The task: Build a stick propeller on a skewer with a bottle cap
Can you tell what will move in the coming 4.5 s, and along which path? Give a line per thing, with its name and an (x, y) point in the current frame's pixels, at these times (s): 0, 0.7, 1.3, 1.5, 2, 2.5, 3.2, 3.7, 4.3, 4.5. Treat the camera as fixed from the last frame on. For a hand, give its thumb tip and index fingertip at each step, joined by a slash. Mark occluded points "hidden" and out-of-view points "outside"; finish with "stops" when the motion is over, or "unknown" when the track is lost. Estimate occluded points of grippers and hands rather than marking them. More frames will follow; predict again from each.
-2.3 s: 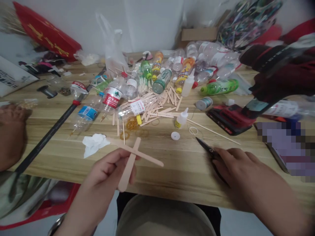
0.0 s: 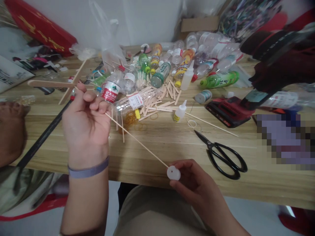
crossed stick propeller on a skewer: (73, 84) (68, 87) (64, 89) (86, 95) (172, 142) (176, 152) (185, 150) (242, 70) (180, 90) (170, 102)
white bottle cap with a hole: (173, 173) (173, 176) (175, 175) (174, 175) (184, 155) (182, 160) (195, 157) (239, 75) (173, 90) (164, 101)
left hand: (83, 90)/(81, 85) (80, 92)/(77, 87) (77, 96)/(72, 90) (96, 101)/(98, 98) (172, 154)/(176, 145) (167, 160)/(181, 152) (154, 153)/(160, 143) (190, 158)/(193, 151) (144, 138)/(148, 145) (142, 136)/(147, 143)
right hand: (171, 179)/(174, 171) (171, 182)/(175, 175) (172, 180)/(176, 172) (173, 180)/(176, 172) (180, 161)/(189, 153) (181, 165)/(188, 156) (192, 162)/(201, 155) (268, 50)/(239, 70) (171, 82)/(174, 82) (162, 94)/(164, 93)

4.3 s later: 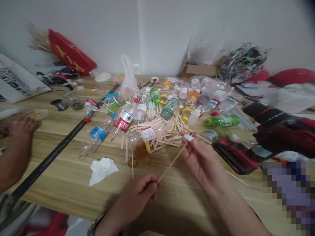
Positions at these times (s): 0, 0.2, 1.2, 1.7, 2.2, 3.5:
crossed stick propeller on a skewer: (192, 134) (181, 141) (175, 157) (166, 159) (178, 178) (185, 175)
white bottle cap with a hole: (188, 138) (179, 144) (171, 165) (160, 166) (169, 184) (178, 178)
small glue bottle with yellow label: (191, 153) (191, 153) (191, 153) (191, 153) (191, 153) (199, 135)
left hand: (157, 182)/(161, 189) (156, 178)/(159, 185) (168, 173)/(168, 174) (162, 166)/(158, 177) (167, 183)/(169, 191) (140, 111)/(136, 106)
right hand: (190, 137)/(191, 134) (181, 143)/(181, 139) (170, 168)/(167, 162) (172, 180)/(169, 178) (189, 158)/(189, 146) (199, 145)/(200, 138)

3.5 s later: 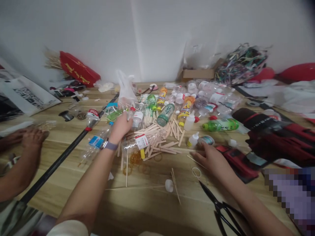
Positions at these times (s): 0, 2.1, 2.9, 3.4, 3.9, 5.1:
clear capless bottle with red and white label: (142, 142) (142, 142) (142, 142) (142, 142) (148, 171) (144, 141)
left hand: (134, 119)/(131, 115) (151, 138)/(150, 127) (162, 102)/(160, 100) (165, 118)/(164, 113) (137, 185)/(144, 163) (146, 156)/(140, 141)

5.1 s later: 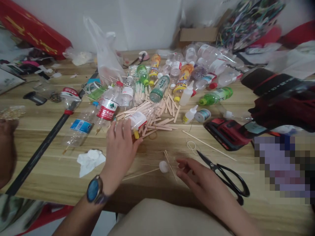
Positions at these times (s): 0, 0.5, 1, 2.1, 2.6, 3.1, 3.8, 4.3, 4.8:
crossed stick propeller on a skewer: (170, 165) (169, 166) (168, 163) (177, 171) (173, 146) (176, 142) (172, 135) stops
white bottle cap with a hole: (164, 167) (165, 165) (165, 164) (172, 170) (170, 149) (172, 146) (170, 138) stops
long bamboo skewer: (209, 146) (209, 146) (209, 146) (209, 146) (209, 146) (209, 146) (218, 137) (231, 157) (231, 157)
tan rubber band: hidden hidden hidden hidden hidden hidden (216, 155) (177, 169) (176, 173)
left hand: (139, 137)/(132, 121) (157, 168)/(163, 168) (160, 164)/(165, 167) (165, 172)/(173, 175) (153, 164)/(156, 169) (155, 161)/(159, 156) (160, 153)/(161, 162) (171, 168)/(177, 163) (178, 175)/(174, 177)
right hand: (179, 170)/(176, 163) (175, 166)/(167, 166) (176, 166)/(171, 165) (172, 174)/(168, 166) (206, 152)/(202, 151) (192, 145)/(190, 149) (216, 153)/(215, 154) (181, 169)/(186, 172) (179, 178)/(184, 186)

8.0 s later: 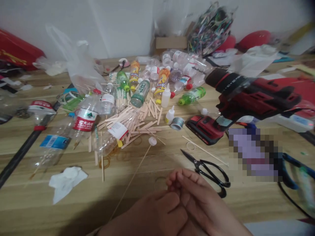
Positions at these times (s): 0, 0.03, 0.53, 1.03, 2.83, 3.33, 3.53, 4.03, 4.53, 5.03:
clear capless bottle with red and white label: (117, 130) (117, 130) (117, 130) (117, 130) (117, 130) (117, 127) (115, 124) (133, 169) (140, 169) (140, 181)
left hand: (192, 218)/(180, 231) (190, 221)/(179, 230) (184, 228)/(191, 220) (169, 208)/(171, 201) unknown
right hand: (176, 174)/(172, 179) (176, 173)/(171, 175) (173, 180)/(165, 181) (165, 191)/(160, 196) unknown

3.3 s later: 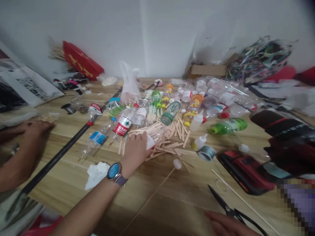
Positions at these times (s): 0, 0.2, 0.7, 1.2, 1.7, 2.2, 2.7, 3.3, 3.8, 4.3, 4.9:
clear capless bottle with red and white label: (147, 140) (147, 137) (163, 188) (172, 191) (171, 203) (173, 201) (176, 209) (169, 205) (171, 195) (173, 194) (184, 194)
left hand: (154, 151)/(151, 141) (151, 144)/(145, 136) (165, 183)/(171, 177) (178, 197)/(161, 158) (174, 185)/(163, 164) (173, 188)/(162, 159) (171, 188)/(167, 164) (181, 194)/(165, 164) (190, 200)/(161, 158) (192, 205)/(160, 159) (185, 214)/(171, 168)

